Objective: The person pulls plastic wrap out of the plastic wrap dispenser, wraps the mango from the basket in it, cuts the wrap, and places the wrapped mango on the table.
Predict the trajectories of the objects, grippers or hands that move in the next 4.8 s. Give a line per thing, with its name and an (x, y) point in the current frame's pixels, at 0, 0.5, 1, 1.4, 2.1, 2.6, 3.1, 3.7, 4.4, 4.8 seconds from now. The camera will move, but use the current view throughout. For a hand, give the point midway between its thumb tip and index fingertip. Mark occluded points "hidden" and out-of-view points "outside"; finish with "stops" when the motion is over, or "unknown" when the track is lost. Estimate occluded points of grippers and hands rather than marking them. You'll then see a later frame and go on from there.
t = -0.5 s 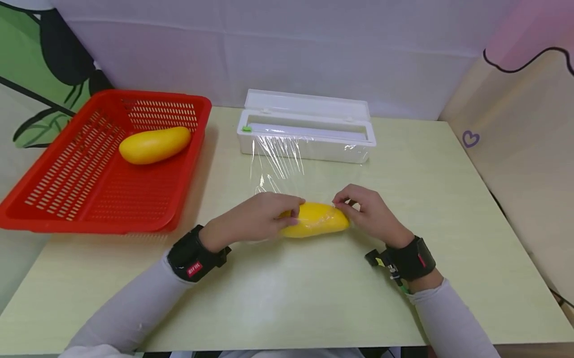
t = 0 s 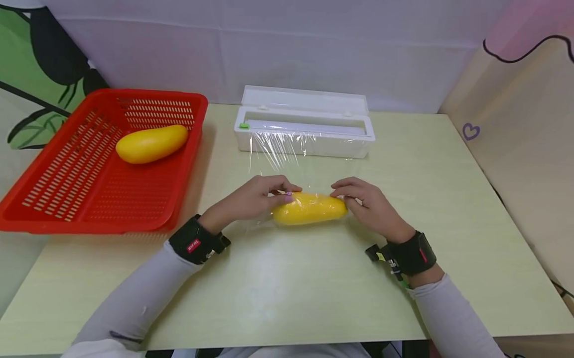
plump yellow mango: (309, 209) (310, 202) (309, 195) (310, 192) (307, 185) (301, 178) (306, 168) (304, 161) (303, 158) (301, 155)
clear plastic wrap sheet: (305, 181) (305, 179) (305, 174) (304, 171) (303, 167) (301, 164) (305, 159) (303, 155) stops
left hand: (285, 201) (282, 190) (279, 183) (288, 198) (285, 187) (283, 175) (287, 168) (283, 163) (280, 157) (275, 156)
right hand: (327, 199) (316, 199) (316, 194) (316, 187) (306, 188) (306, 180) (309, 171) (307, 163) (310, 156) (307, 152)

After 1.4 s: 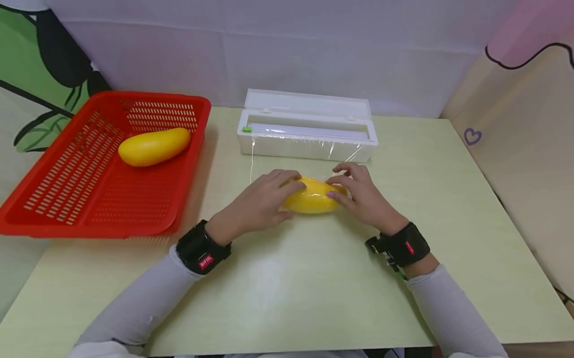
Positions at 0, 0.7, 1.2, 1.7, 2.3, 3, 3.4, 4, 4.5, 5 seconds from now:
plump yellow mango: (313, 196) (310, 189) (304, 181) (310, 172) (307, 165) (306, 161) stops
clear plastic wrap sheet: (308, 175) (306, 171) (304, 167) (308, 161) (306, 158) (307, 156) (304, 154) stops
left hand: (292, 202) (288, 191) (286, 178) (289, 172) (285, 166) (283, 160) (278, 159) stops
right hand: (319, 191) (309, 191) (309, 183) (311, 174) (310, 167) (313, 159) (310, 156) (310, 155) (312, 155) (314, 157)

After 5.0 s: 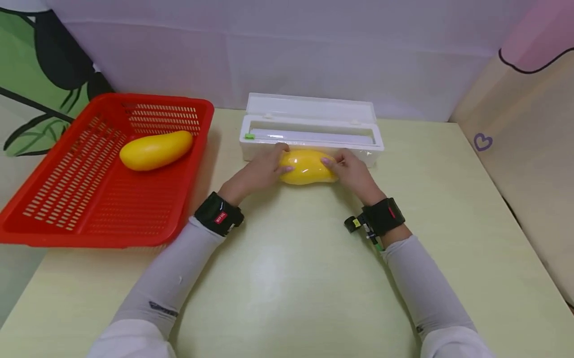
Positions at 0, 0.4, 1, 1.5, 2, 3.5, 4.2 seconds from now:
clear plastic wrap sheet: (308, 162) (305, 163) (301, 162) (295, 158) (282, 158) stops
small green slide cutter: (249, 136) (249, 136) (249, 136) (249, 136) (249, 136) (260, 135) (304, 136)
left hand: (284, 161) (286, 162) (281, 158) (245, 134) (246, 133) (248, 139) (252, 138)
right hand: (320, 163) (318, 165) (316, 161) (311, 154) (264, 136) (251, 137) (290, 138)

